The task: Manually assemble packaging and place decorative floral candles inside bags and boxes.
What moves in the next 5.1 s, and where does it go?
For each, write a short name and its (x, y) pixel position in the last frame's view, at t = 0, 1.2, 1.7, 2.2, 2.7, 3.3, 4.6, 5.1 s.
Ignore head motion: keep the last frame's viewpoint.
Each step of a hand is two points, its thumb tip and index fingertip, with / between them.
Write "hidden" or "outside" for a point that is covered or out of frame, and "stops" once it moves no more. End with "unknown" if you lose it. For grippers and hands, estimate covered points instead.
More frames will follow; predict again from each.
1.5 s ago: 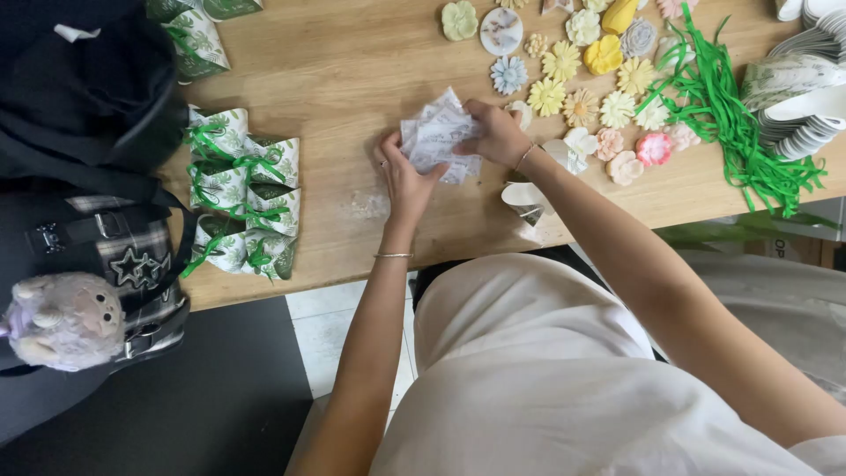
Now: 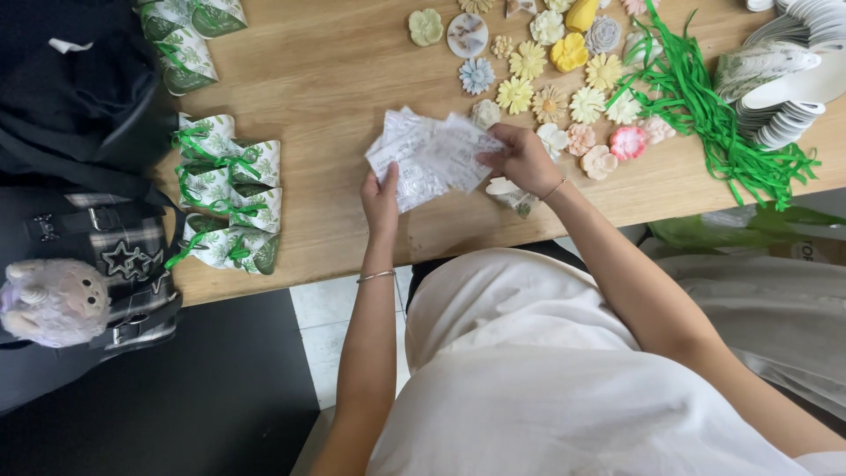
stack of printed clear plastic bags: (430, 156) (411, 119) (394, 125) stops
white and green paper box blank: (510, 196) (632, 124) outside (808, 71) (775, 94) stops
leaf-print folding paper gift box: (217, 15) (217, 15) (217, 15) (217, 15) (217, 15) (217, 15) (479, 181) (499, 172)
green ribbon: hidden outside outside outside hidden hidden (475, 166) (498, 164)
left hand: (394, 165)/(396, 164) (462, 145)/(421, 126) (553, 141)/(548, 126) (568, 155)/(569, 149) (535, 157)/(537, 148) (254, 86)/(222, 61) (473, 175)/(463, 166) (487, 185)/(478, 182)
right hand: (479, 160)/(481, 150) (686, 134)/(702, 117) outside (824, 78)/(845, 73) (832, 97)/outside (430, 153)/(421, 147) (484, 178)/(491, 170) (554, 136)/(544, 123)

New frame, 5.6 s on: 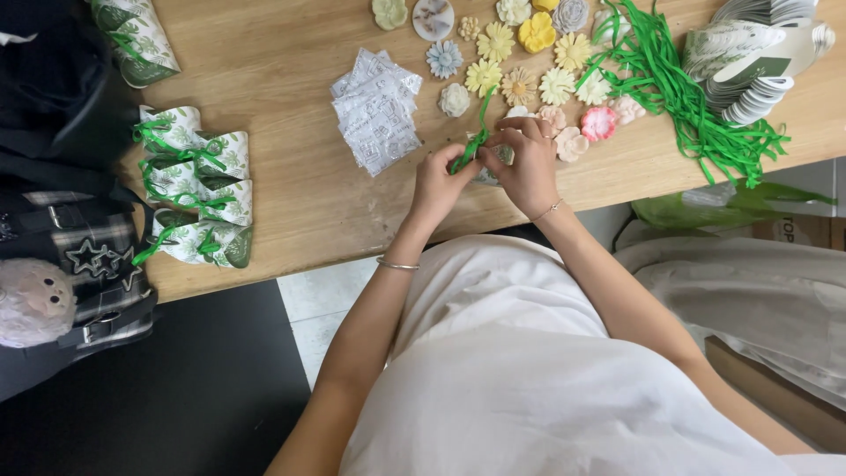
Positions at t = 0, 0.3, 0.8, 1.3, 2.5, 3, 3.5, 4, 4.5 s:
leaf-print folding paper gift box: (486, 161) (484, 168) (488, 173) (490, 176) hidden hidden hidden (477, 154) (462, 152)
green ribbon: (472, 145) (475, 149) (492, 128) (494, 130) (633, 109) (737, 118) hidden hidden hidden
left hand: (480, 162)/(471, 163) (481, 166)/(473, 166) (480, 158)/(476, 170) (491, 153)/(477, 163) (555, 164)/(525, 76) (645, 104)/(638, 93) (666, 27)/outside (469, 165)/(453, 159) (457, 157)/(459, 159)
right hand: (483, 157)/(489, 147) (486, 158)/(493, 146) (494, 157)/(502, 145) (495, 160)/(502, 150) (621, 123)/(623, 123) (748, 155)/(744, 158) (769, 131)/(802, 121) (515, 147)/(513, 123) (476, 148)/(473, 140)

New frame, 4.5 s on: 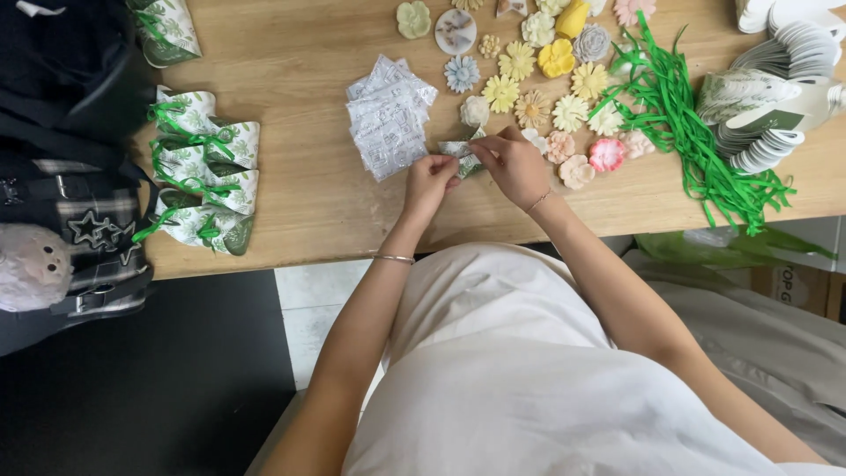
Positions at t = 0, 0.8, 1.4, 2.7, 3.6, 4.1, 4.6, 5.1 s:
leaf-print folding paper gift box: (461, 156) (478, 153) (480, 153) (477, 182) stops
printed clear plastic bag: hidden hidden hidden (472, 160) (523, 137) (521, 133) (512, 124) (501, 114)
pink flower candle: hidden hidden hidden (472, 171) (509, 148) (504, 137) (490, 128) (476, 108)
left hand: (456, 160)/(458, 163) (469, 156)/(469, 151) (467, 154)/(467, 150) (472, 181)/(456, 137) (493, 152)/(481, 145) (490, 141)/(472, 125) (477, 133)/(457, 118) (481, 122)/(456, 98)
right hand: (474, 152)/(473, 145) (499, 143)/(502, 136) (488, 146)/(495, 149) (464, 186)/(479, 157) (529, 132)/(527, 109) (535, 137)/(519, 109) (558, 129)/(537, 101) (548, 122)/(523, 119)

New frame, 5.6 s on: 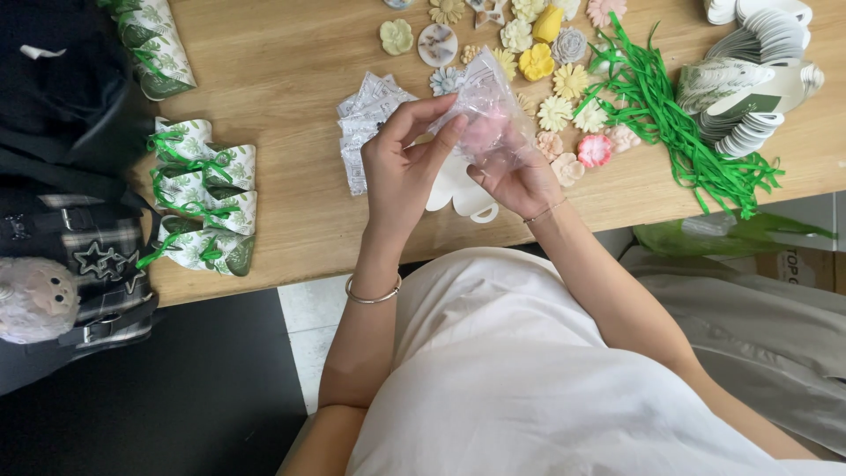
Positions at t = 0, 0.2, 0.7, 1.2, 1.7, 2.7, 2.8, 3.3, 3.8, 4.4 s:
printed clear plastic bag: (486, 112) (469, 94) (351, 122) (338, 141) (325, 153) (250, 171) (259, 163) (317, 126) (390, 134) (498, 146)
pink flower candle: (481, 128) (491, 131) (516, 101) (487, 80) (461, 82) (375, 39) (371, 43) (384, 47) stops
left hand: (461, 123)/(454, 101) (432, 116)/(422, 95) (302, 135)/(296, 122) (298, 153)/(291, 142) (280, 164)/(274, 155) (238, 193)/(233, 175) (248, 188)/(240, 171) (304, 143)/(302, 133) (342, 129)/(349, 125) (451, 121)/(455, 122)
right hand: (514, 126)/(488, 116) (517, 127)/(494, 113) (533, 94)/(512, 75) (508, 84)/(486, 61) (489, 65)/(451, 42) (364, 47)/(376, 24) (359, 50)/(373, 28) (304, 124)/(308, 113) (390, 72)/(411, 97) (532, 83)/(528, 99)

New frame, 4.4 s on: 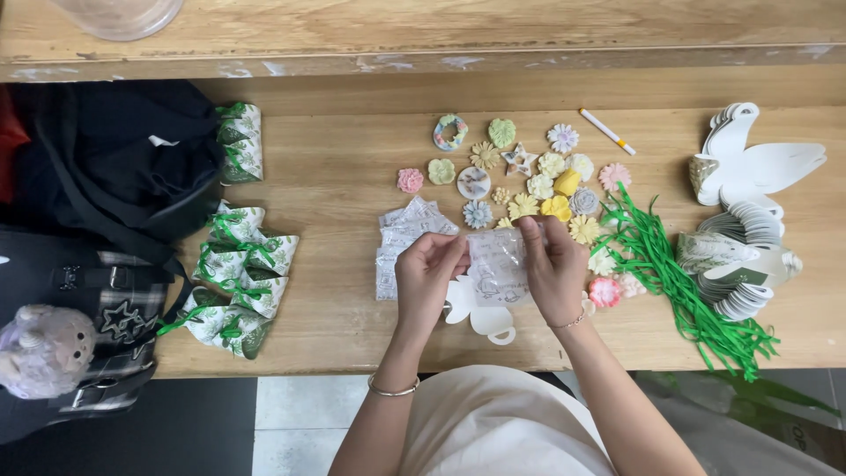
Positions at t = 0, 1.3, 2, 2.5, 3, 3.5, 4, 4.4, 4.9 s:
printed clear plastic bag: (497, 266) (555, 265) (535, 254) (514, 256) (515, 256) (495, 277) (490, 273) (497, 271) (485, 246)
left hand: (460, 241)/(463, 243) (530, 254)/(528, 251) (515, 230)/(505, 219) (518, 237)/(510, 225) (518, 245)/(510, 235) (476, 250)/(469, 253) (470, 251)/(462, 254) (492, 285)/(483, 273) (473, 269)/(460, 258)
right hand: (525, 221)/(522, 233) (597, 222)/(587, 224) (584, 210)/(581, 244) (521, 231)/(518, 223) (523, 231)/(527, 227) (513, 265)/(516, 260) (511, 233)/(511, 241) (520, 232)/(524, 241) (505, 273)/(511, 243)

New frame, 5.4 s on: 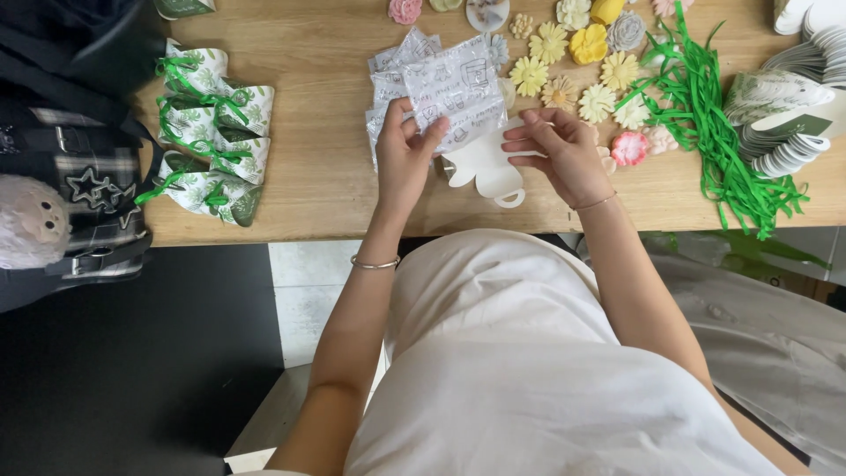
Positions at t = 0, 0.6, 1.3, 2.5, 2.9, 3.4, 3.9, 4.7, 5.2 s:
leaf-print folding paper gift box: (485, 167) (485, 167) (485, 167) (485, 167) (485, 167) (511, 149) (759, 78) outside outside
printed clear plastic bag: (453, 91) (450, 103) (436, 104) (456, 101) (469, 119) hidden hidden hidden hidden
left hand: (444, 121)/(428, 105) (456, 135)/(461, 127) (470, 140)/(477, 135) (469, 137)/(471, 122) (454, 148)/(440, 135) (449, 138)/(435, 91) (449, 146)/(440, 106) outside (761, 141)/(801, 115)
right hand: (533, 116)/(524, 122) (507, 141)/(503, 107) (510, 134)/(505, 105) (510, 120)/(505, 123) (512, 134)/(514, 121) (530, 223)/(492, 188) (624, 198)/(609, 157) outside outside

